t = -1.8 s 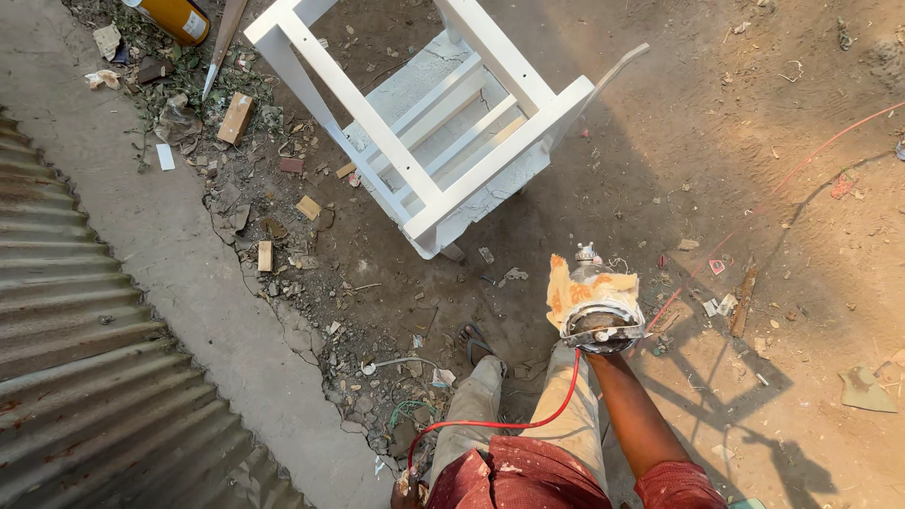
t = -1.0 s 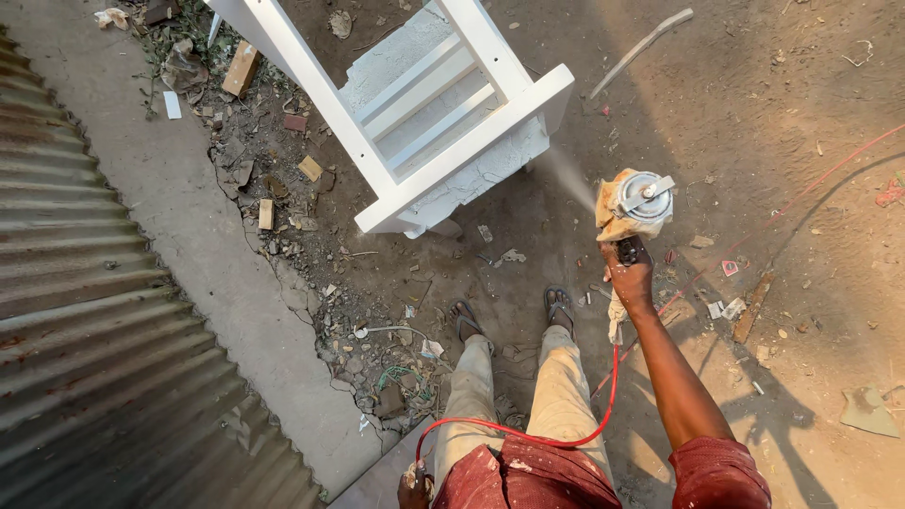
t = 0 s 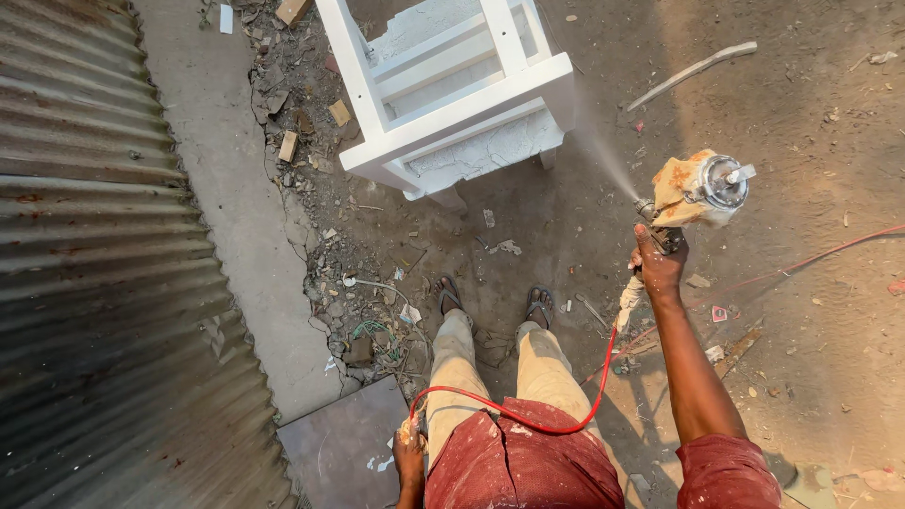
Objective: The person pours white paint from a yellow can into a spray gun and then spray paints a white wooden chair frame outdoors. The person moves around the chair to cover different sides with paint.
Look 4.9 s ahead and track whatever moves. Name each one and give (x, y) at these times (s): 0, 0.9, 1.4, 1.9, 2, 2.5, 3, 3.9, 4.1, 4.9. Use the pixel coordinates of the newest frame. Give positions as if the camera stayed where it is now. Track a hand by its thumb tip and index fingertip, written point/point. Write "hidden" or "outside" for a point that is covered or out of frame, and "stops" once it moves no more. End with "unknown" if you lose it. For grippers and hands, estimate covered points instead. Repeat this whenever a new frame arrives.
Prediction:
spray gun wrapped in orange cloth: (689, 198) (532, 244) (596, 236) (499, 249) (488, 246) (575, 219) (512, 216) outside outside outside
red air hose: (537, 427) (500, 424) (493, 421) (478, 430) (477, 434) (464, 420) (447, 446) (537, 383) (555, 365) (570, 368)
left hand: (413, 408)/(417, 411) (396, 433)/(399, 440) (388, 433)/(391, 442) (375, 427)/(379, 433) (374, 427)/(378, 433) (356, 419)/(359, 428) (329, 419)/(335, 424) (359, 387)/(356, 386) (367, 382)/(365, 381) (366, 394)/(368, 393)
right hand: (637, 226)/(647, 225) (511, 272)/(515, 254) (584, 246)/(577, 231) (487, 269)/(495, 251) (477, 268)/(484, 251) (532, 233)/(556, 223) (477, 250)/(483, 246) (391, 58)/(405, 47) (401, 34)/(410, 14) (407, 42)/(421, 45)

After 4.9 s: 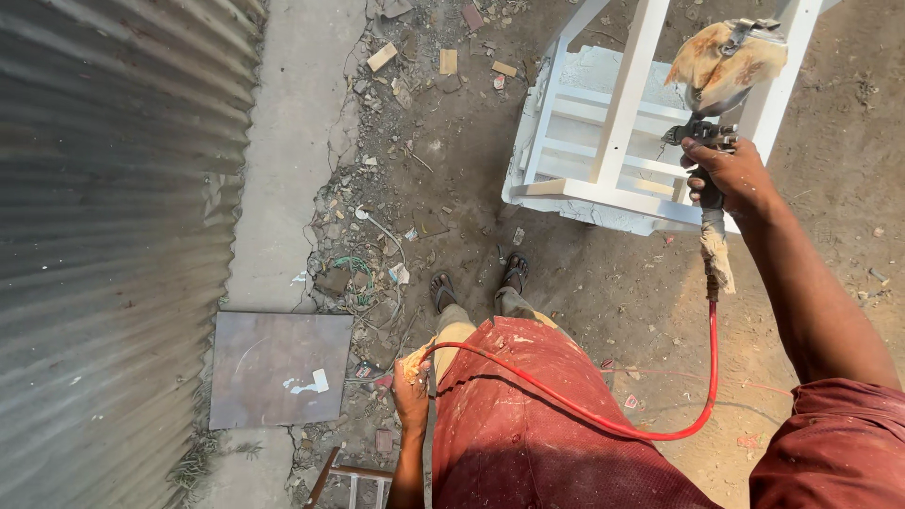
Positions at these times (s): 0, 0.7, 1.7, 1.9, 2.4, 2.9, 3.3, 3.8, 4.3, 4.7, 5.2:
spray gun wrapped in orange cloth: (718, 92) (795, 281) (631, 402) (604, 389) (693, 441) (615, 377) (733, 444) (589, 377) (645, 340) (603, 277) (625, 316)
red air hose: (622, 430) (544, 428) (549, 436) (549, 438) (549, 447) (543, 442) (546, 451) (534, 464) (515, 440) (527, 446) (510, 455)
left hand: (427, 361)/(420, 357) (402, 342)/(392, 341) (451, 396)/(437, 387) (448, 400)/(436, 391) (444, 390)/(434, 381) (436, 387)/(426, 378) (442, 383)/(434, 374) (422, 378)/(412, 368) (405, 396)/(393, 396) (413, 435)/(403, 437) (394, 419)/(386, 420)
right hand: (684, 145)/(687, 151) (724, 307)/(737, 286) (596, 406)/(603, 398) (575, 400)/(586, 386) (645, 425)/(658, 420) (576, 394)/(581, 383) (669, 422)/(675, 424) (569, 391)/(581, 384) (596, 342)/(601, 344) (576, 298)/(577, 297) (585, 327)/(588, 332)

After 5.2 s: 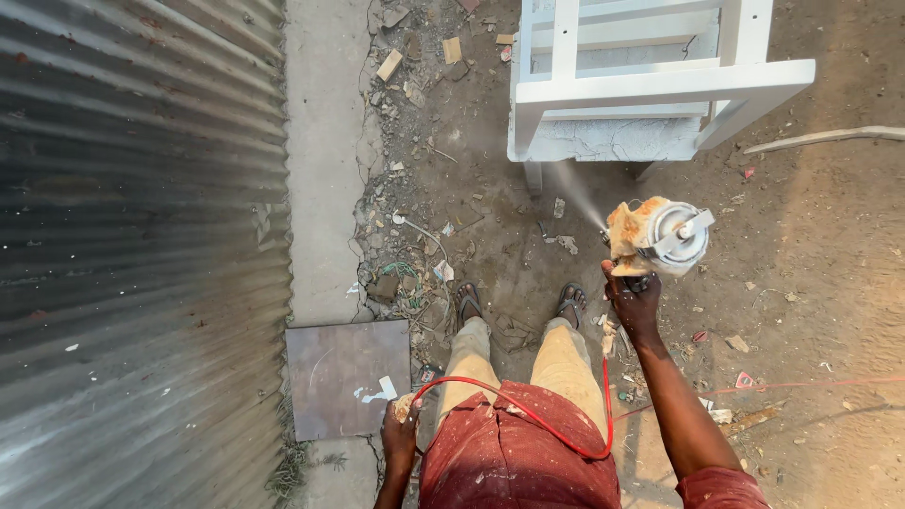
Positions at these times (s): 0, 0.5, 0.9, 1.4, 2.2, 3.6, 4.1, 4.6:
spray gun wrapped in orange cloth: (652, 243) (587, 297) (529, 254) (495, 279) (471, 248) (643, 183) (612, 227) (425, 169)
red air hose: (554, 434) (463, 410) (430, 400) (425, 402) (418, 408) hidden (537, 404) (488, 333)
left hand: (418, 400)/(413, 403) (365, 371)/(364, 375) (341, 373)/(342, 379) stops
right hand: (604, 265)/(611, 272) (538, 298)/(547, 293) (501, 268)/(505, 267) (480, 291)/(485, 285) (467, 275)/(475, 265) (620, 207)/(628, 200) (585, 253)/(582, 250) (412, 212)/(405, 190)

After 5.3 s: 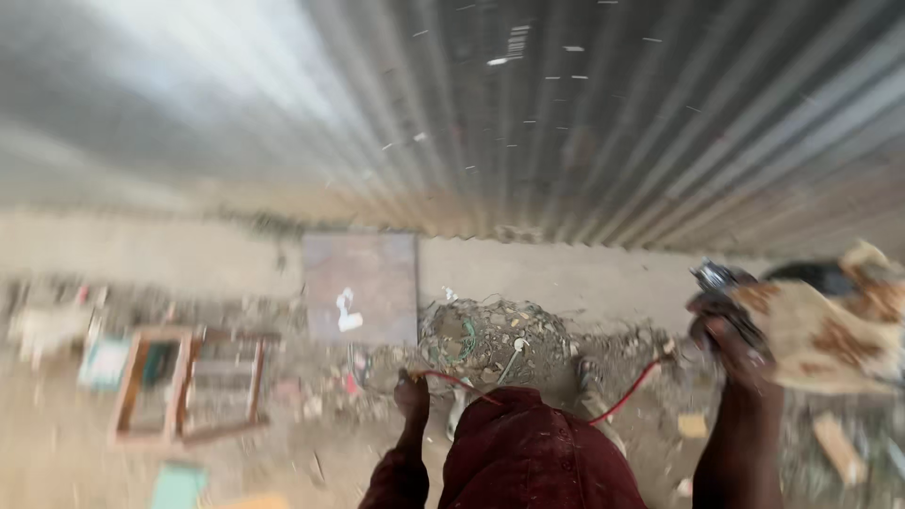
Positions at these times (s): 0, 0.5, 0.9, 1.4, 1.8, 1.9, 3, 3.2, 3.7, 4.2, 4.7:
spray gun wrapped in orange cloth: (799, 325) (519, 228) (398, 338) outside (445, 504) outside outside outside outside (558, 491) (589, 488)
red air hose: (601, 416) (556, 391) (540, 393) (574, 380) (579, 349) (598, 352) (627, 334) (639, 327) (665, 312) (721, 338) (748, 360)
left hand: (422, 368)/(402, 362) (475, 425)/(468, 425) (533, 454)/(527, 457) (636, 431)/(640, 445) (664, 403)/(664, 411) (690, 412)/(688, 419) (689, 416)/(687, 414) (693, 412)/(692, 416) (717, 417)/(717, 415) (760, 446)/(760, 455) (794, 470)/(792, 483)
right hand: (710, 323)/(703, 310) (528, 249)/(505, 253) (421, 354)/(407, 364) (449, 481)/(442, 493) (488, 481)/(480, 490) (497, 475)/(488, 485) (508, 486)/(498, 504) (521, 506)/outside (543, 491)/(535, 487) (600, 478)/(584, 479) (635, 501)/(633, 492)

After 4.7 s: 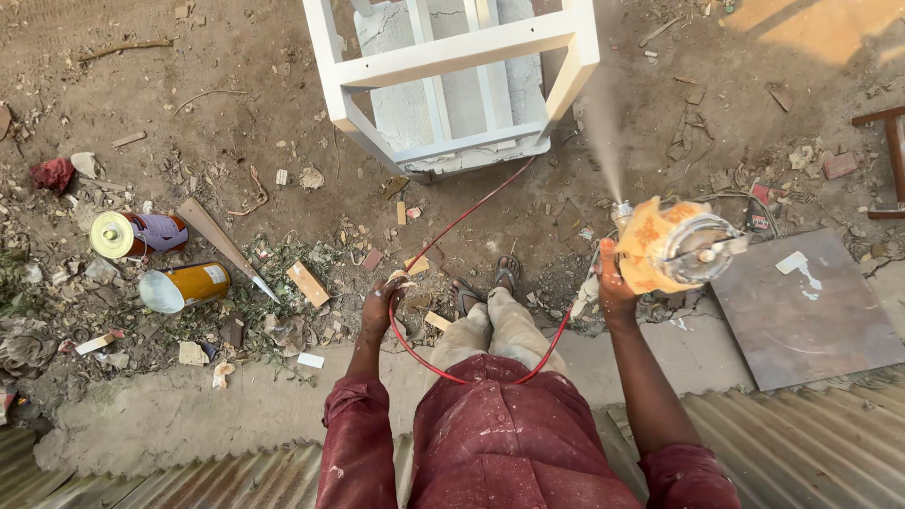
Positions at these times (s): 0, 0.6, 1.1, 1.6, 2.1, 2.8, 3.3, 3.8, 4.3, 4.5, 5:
spray gun wrapped in orange cloth: (667, 249) (557, 218) (499, 237) (493, 228) (461, 217) (481, 241) (500, 231) (512, 231) (564, 293) (506, 258) (567, 279)
red air hose: (464, 382) (380, 367) (334, 352) (334, 340) (338, 333) (350, 326) (331, 311) (332, 310) (349, 301) (364, 314) (378, 333)
left hand: (405, 291)/(405, 279) (372, 262)/(376, 249) (345, 247)/(358, 238) (347, 249)/(357, 237) (347, 247)/(357, 233) (346, 252)/(357, 236) (340, 246)/(356, 238) (345, 240)/(361, 234) (359, 244)/(368, 231) (368, 254)/(375, 241) (376, 278)/(381, 260)
right hand: (604, 246)/(604, 252) (518, 235)/(525, 237) (469, 254)/(478, 252) (464, 244)/(472, 239) (455, 243)/(473, 229) (465, 230)/(475, 225) (468, 233)/(482, 228) (479, 238)/(492, 234) (516, 268)/(539, 260) (494, 273)/(516, 261) (528, 271)/(543, 261)

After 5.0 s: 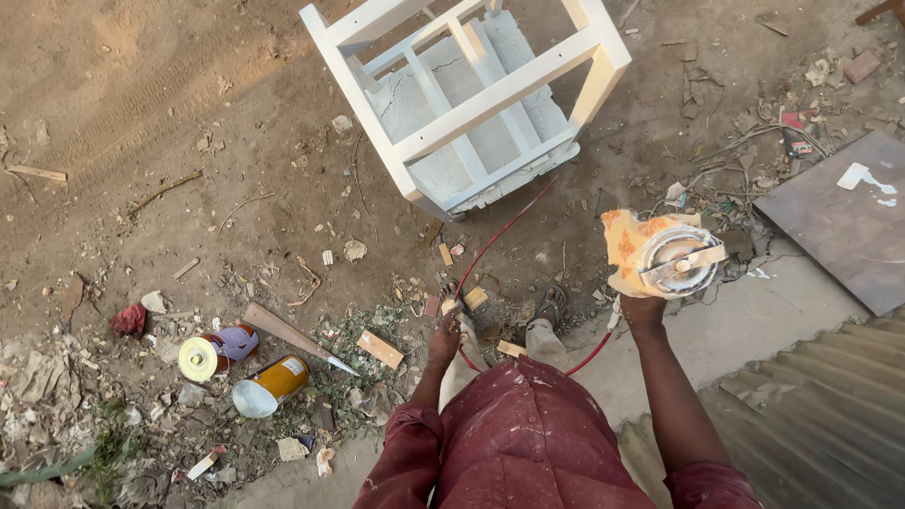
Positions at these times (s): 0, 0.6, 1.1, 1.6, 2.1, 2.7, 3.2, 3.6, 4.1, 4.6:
spray gun wrapped in orange cloth: (659, 260) (632, 252) (580, 276) (667, 209) (547, 189) (583, 134) (531, 154) (550, 178) (539, 142) (604, 142)
red air hose: (481, 370) (600, 390) (609, 388) (664, 403) (655, 383) (713, 384) (677, 402) (664, 412) (616, 401) (645, 406)
left hand: (461, 319)/(459, 300) (519, 334)/(518, 321) (516, 334)/(513, 322) (520, 328)/(519, 314) (517, 325)/(518, 313) (542, 326)/(543, 318) (526, 324)/(529, 316) (507, 320)/(510, 312) (492, 315)/(495, 306) (495, 314)/(488, 306)
right hand: (615, 265)/(628, 251) (619, 274)/(619, 262) (584, 291)/(581, 281) (647, 248)/(648, 235) (549, 239)/(550, 231) (599, 187)/(601, 166) (539, 210)/(550, 207) (550, 227)/(554, 214) (523, 197)/(531, 187) (586, 199)/(594, 191)

